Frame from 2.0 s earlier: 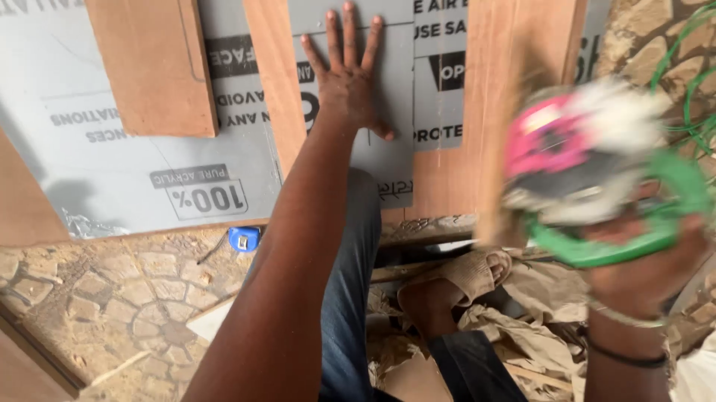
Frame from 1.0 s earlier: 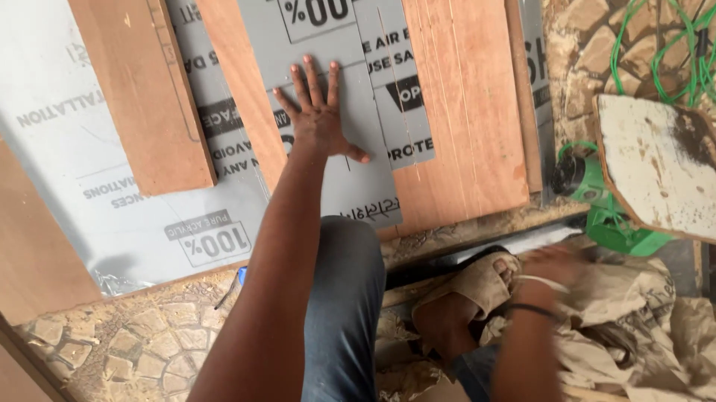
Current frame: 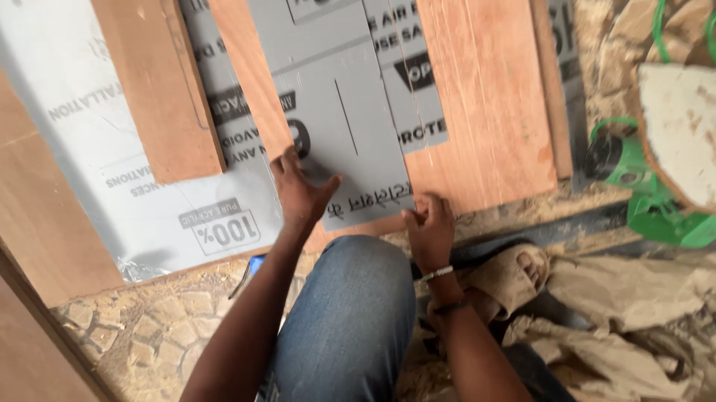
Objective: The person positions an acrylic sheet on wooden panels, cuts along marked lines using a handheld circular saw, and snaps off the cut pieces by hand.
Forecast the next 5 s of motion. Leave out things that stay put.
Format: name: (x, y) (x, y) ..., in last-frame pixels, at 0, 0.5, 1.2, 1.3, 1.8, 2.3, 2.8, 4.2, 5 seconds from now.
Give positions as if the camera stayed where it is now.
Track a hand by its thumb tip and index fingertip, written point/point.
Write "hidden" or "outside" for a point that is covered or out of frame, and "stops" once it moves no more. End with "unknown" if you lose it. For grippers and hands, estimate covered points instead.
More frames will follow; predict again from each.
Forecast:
small grey acrylic sheet: (333, 95) (336, 103) (333, 92) (333, 91) (333, 84) (330, 85) (327, 88) (332, 80) (331, 70)
left hand: (337, 177)/(289, 144) (336, 184)/(292, 149) (340, 184)/(291, 146) (340, 183)/(292, 146) (335, 179)/(296, 150) (334, 192)/(296, 152) (340, 198)/(293, 152) (339, 185)/(295, 148) (375, 34)/(332, 1)
right hand: (404, 214)/(416, 199) (410, 210)/(417, 196) (411, 207)/(418, 195) (413, 206)/(419, 195) (413, 204)/(419, 192) (413, 201)/(417, 189) stops

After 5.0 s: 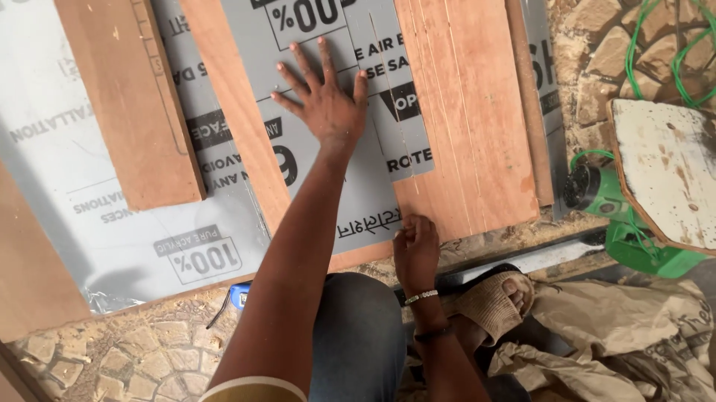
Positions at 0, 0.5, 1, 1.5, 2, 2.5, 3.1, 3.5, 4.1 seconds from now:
green circular saw with wooden base: (649, 190) (649, 190) (649, 190) (649, 190) (649, 190) (649, 190) (649, 190) (649, 190) (706, 187)
small grey acrylic sheet: (319, 109) (316, 110) (315, 110) (313, 97) (309, 90) (317, 107) (317, 99) (317, 92) (315, 118)
left hand: (362, 74)/(320, 40) (362, 71)/(317, 40) (361, 104)/(333, 65) (362, 98)/(334, 59) (352, 101)/(302, 61) (309, 98)/(245, 89) (313, 97)/(256, 77) (335, 92)/(292, 71) (340, 96)/(298, 71)
right hand: (401, 233)/(405, 223) (402, 233)/(406, 222) (402, 231)/(406, 220) (402, 218)/(412, 210) (361, 122)/(371, 105) (370, 124)/(376, 110) (372, 120)/(377, 108) (541, 224)/(547, 228) outside/(686, 232)

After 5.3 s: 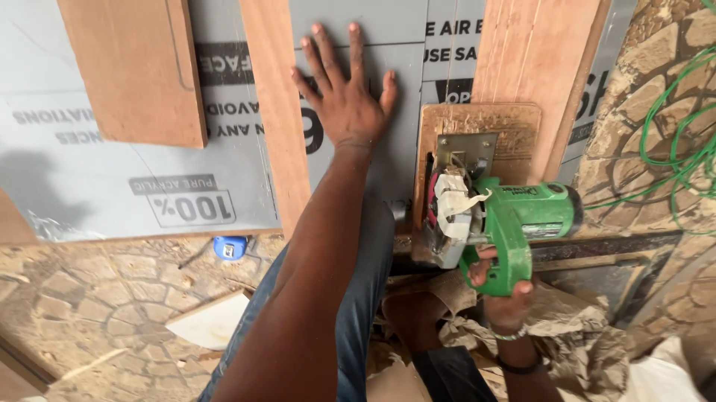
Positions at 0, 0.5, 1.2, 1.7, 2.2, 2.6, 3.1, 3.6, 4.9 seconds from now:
green circular saw with wooden base: (492, 201) (483, 200) (481, 204) (480, 204) (481, 200) (479, 203) (481, 199) (481, 194) (480, 177)
left hand: (388, 71)/(352, 26) (389, 73)/(354, 30) (389, 76)/(355, 33) (392, 77)/(357, 37) stops
right hand: (527, 283)/(490, 252) (526, 285)/(488, 260) (523, 291)/(484, 269) (526, 289)/(489, 265) (535, 286)/(491, 264) (534, 291)/(492, 265) (537, 288)/(492, 263) (540, 287)/(494, 260) (540, 271)/(493, 247)

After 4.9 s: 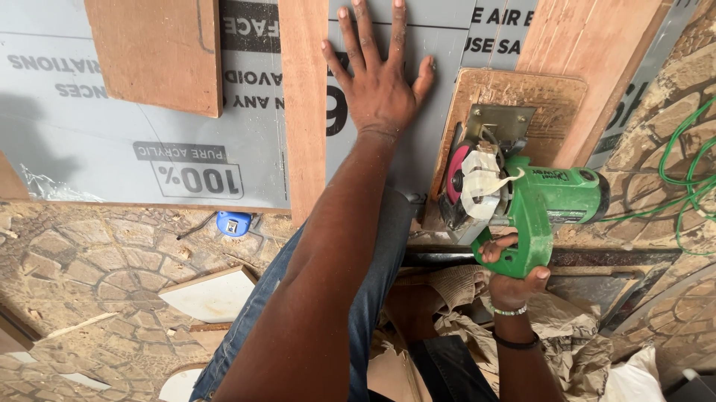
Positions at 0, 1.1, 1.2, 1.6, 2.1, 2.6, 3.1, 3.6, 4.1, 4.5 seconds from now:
green circular saw with wooden base: (517, 176) (536, 156) (541, 152) (546, 138) (559, 109) (563, 96) (560, 90) (562, 76) (568, 65) (571, 58)
right hand: (552, 275)/(502, 246) (567, 251)/(516, 223) (569, 247)/(517, 220) (571, 233)/(521, 207) (588, 205)/(531, 182) (600, 196)/(541, 171) (613, 187)/(545, 173) (621, 178)/(555, 158) (629, 168)/(553, 155) (630, 162)/(556, 149)

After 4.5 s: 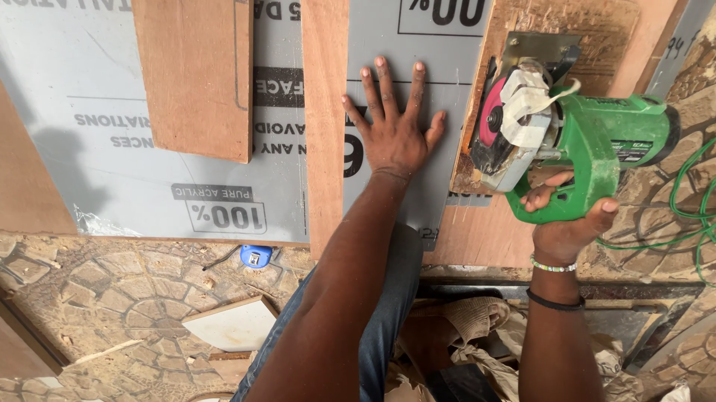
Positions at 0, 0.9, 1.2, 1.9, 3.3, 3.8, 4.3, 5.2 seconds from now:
green circular saw with wooden base: (563, 114) (572, 101) (573, 92) (576, 80) (592, 56) (695, 189) (680, 214) (573, 87)
right hand: (621, 208)/(554, 193) (642, 196)/(566, 179) (648, 191)/(571, 172) (651, 166)/(571, 156) (665, 115)/(578, 105) outside outside/(688, 264) (638, 176)/(572, 165)

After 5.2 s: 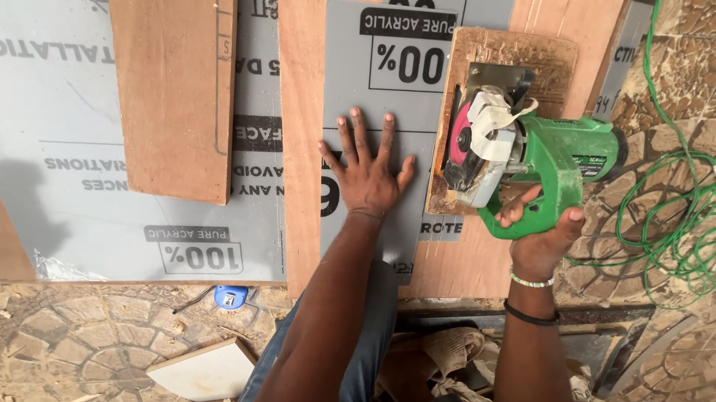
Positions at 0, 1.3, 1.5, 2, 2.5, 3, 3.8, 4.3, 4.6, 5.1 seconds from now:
green circular saw with wooden base: (524, 136) (526, 122) (528, 115) (533, 98) (538, 87) (640, 223) (616, 323) (623, 327) stops
small grey acrylic sheet: (380, 145) (380, 145) (380, 145) (380, 145) (380, 145) (380, 145) (380, 145) (380, 145) (367, 157) (366, 169)
left hand: (412, 156)/(387, 115) (415, 157)/(390, 116) (415, 157)/(390, 115) (415, 156)/(391, 115) (415, 154)/(391, 112) (409, 152)/(384, 109) (417, 153)/(390, 106) (416, 149)/(386, 100) (404, 173)/(387, 112) (384, 179)/(386, 128)
right hand: (583, 211)/(529, 202) (589, 203)/(531, 193) (594, 196)/(534, 186) (603, 172)/(541, 167) (608, 164)/(555, 148) (698, 302)/(651, 270) (592, 353)/(591, 330) (590, 372)/(578, 346) outside outside

